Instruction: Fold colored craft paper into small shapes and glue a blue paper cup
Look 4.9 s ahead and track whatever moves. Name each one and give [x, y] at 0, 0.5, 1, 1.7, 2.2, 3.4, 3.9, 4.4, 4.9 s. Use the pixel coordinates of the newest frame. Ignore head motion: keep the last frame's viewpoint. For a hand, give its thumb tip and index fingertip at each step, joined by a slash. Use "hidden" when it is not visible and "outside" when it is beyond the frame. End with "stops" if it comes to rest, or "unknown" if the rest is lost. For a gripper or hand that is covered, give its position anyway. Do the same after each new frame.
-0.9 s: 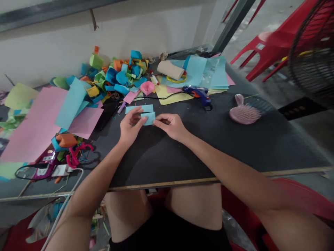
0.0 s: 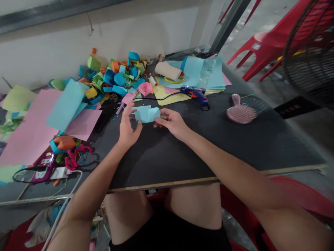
light blue folded paper: [150, 115] [150, 116] [152, 121] [155, 118] [154, 119] [155, 122] [151, 119] [145, 117] [144, 119]
left hand: [142, 121]/[137, 105] [149, 124]/[145, 112] [146, 124]/[148, 119] [149, 130]/[154, 131] [151, 129]/[152, 125] [148, 123]/[148, 114] [137, 114]/[138, 118] [140, 114]/[138, 116] [140, 115]/[141, 117]
right hand: [154, 119]/[156, 117] [153, 120]/[152, 113] [156, 117]/[153, 120] [160, 111]/[160, 114] [159, 111]/[157, 114] [151, 124]/[155, 115] [152, 121]/[156, 112] [152, 124]/[161, 100] [149, 128]/[151, 113]

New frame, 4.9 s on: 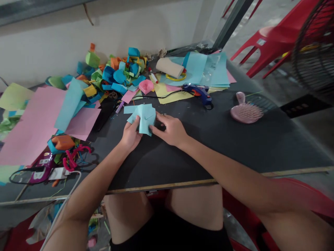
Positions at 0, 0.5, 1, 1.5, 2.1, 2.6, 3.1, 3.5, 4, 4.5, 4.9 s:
light blue folded paper: [144, 118] [152, 125] [148, 113] [151, 117] [148, 116] [152, 117] stops
left hand: [140, 114]/[142, 116] [159, 136]/[157, 115] [141, 113]/[144, 114] [145, 125]/[150, 124] [144, 126]/[147, 128] [150, 131]/[153, 128] [149, 127]/[149, 130] [147, 124]/[145, 126] [146, 125]/[143, 126] [148, 131]/[151, 128] [152, 139]/[151, 134]
right hand: [150, 127]/[152, 112] [151, 128]/[154, 111] [162, 116]/[159, 106] [163, 118]/[151, 108] [159, 122]/[155, 125] [159, 129]/[154, 128] [159, 125]/[158, 127] [160, 121]/[166, 122] [161, 121]/[165, 122] [161, 121]/[162, 115] [153, 136]/[141, 129]

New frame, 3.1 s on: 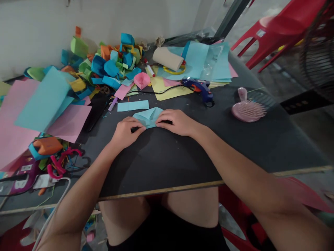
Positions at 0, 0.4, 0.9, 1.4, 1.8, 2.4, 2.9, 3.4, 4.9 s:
light blue folded paper: [149, 117] [149, 117] [149, 118] [148, 118] [149, 117] [149, 117] [150, 119] [147, 126] [151, 123]
left hand: [146, 127]/[145, 130] [143, 124]/[141, 126] [142, 124]/[139, 126] [144, 131]/[147, 127] [149, 140]/[147, 134] [150, 141]/[146, 127] [150, 141]/[140, 128] [146, 131]/[137, 120] [144, 128]/[148, 129]
right hand: [156, 125]/[155, 127] [157, 120]/[163, 121] [157, 120]/[163, 121] [158, 119]/[159, 113] [149, 137]/[136, 130] [153, 139]/[153, 123] [154, 140]/[162, 122] [149, 146]/[153, 150] [155, 126]/[155, 128]

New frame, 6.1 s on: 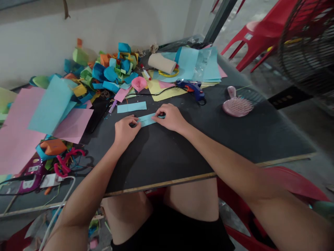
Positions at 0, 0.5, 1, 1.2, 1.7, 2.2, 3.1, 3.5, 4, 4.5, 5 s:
left hand: [139, 123]/[138, 128] [139, 122]/[137, 127] [139, 123]/[139, 117] [137, 125]/[143, 122] [152, 136]/[142, 120] [151, 135]/[146, 121] [152, 134]/[141, 119] [135, 121]/[137, 118] stops
right hand: [152, 118]/[157, 119] [153, 118]/[158, 119] [153, 117]/[154, 115] [151, 116]/[153, 117] [155, 117]/[154, 117] [156, 117]/[154, 117] [152, 132]/[143, 122] [148, 133]/[143, 122] [151, 138]/[147, 122] [158, 126]/[154, 119] [150, 135]/[143, 121]

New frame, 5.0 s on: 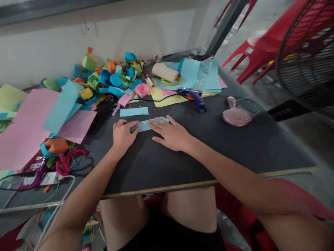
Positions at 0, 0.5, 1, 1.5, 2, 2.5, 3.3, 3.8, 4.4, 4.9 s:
light blue folded paper: [147, 125] [149, 122] [151, 125] [153, 126] [147, 127] [157, 121] [141, 126] [137, 121] [131, 116] [124, 114]
left hand: [139, 127]/[139, 121] [145, 128]/[146, 126] [140, 122]/[141, 118] [158, 140]/[150, 123] [154, 144]/[141, 123] [141, 123]/[138, 116] [138, 118]/[143, 123] [131, 112]/[137, 122] [133, 116]/[131, 130] [129, 115]/[126, 130]
right hand: [151, 139]/[146, 125] [152, 123]/[151, 126] [157, 121]/[157, 122] [155, 123]/[151, 121] [157, 142]/[151, 126] [164, 123]/[164, 120] [135, 128]/[137, 130] [136, 124]/[144, 135] [134, 137]/[139, 138] [136, 139]/[146, 145]

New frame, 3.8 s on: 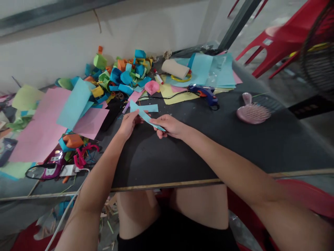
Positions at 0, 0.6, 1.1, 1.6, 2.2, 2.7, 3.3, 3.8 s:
light blue folded paper: [147, 118] [141, 113] [134, 111] [134, 112] [145, 114] [142, 103] [155, 106] [159, 118]
left hand: [141, 109]/[146, 119] [142, 113]/[140, 127] [139, 112]/[135, 127] [138, 112]/[135, 125] [155, 123]/[154, 128] [153, 119]/[149, 131] [157, 124]/[155, 129] [159, 128]/[152, 135]
right hand: [146, 121]/[154, 131] [144, 133]/[149, 135] [146, 135]/[156, 141] [147, 122]/[150, 128] [153, 122]/[156, 126] [155, 120]/[157, 128] [154, 122]/[160, 125] [152, 132]/[159, 133]

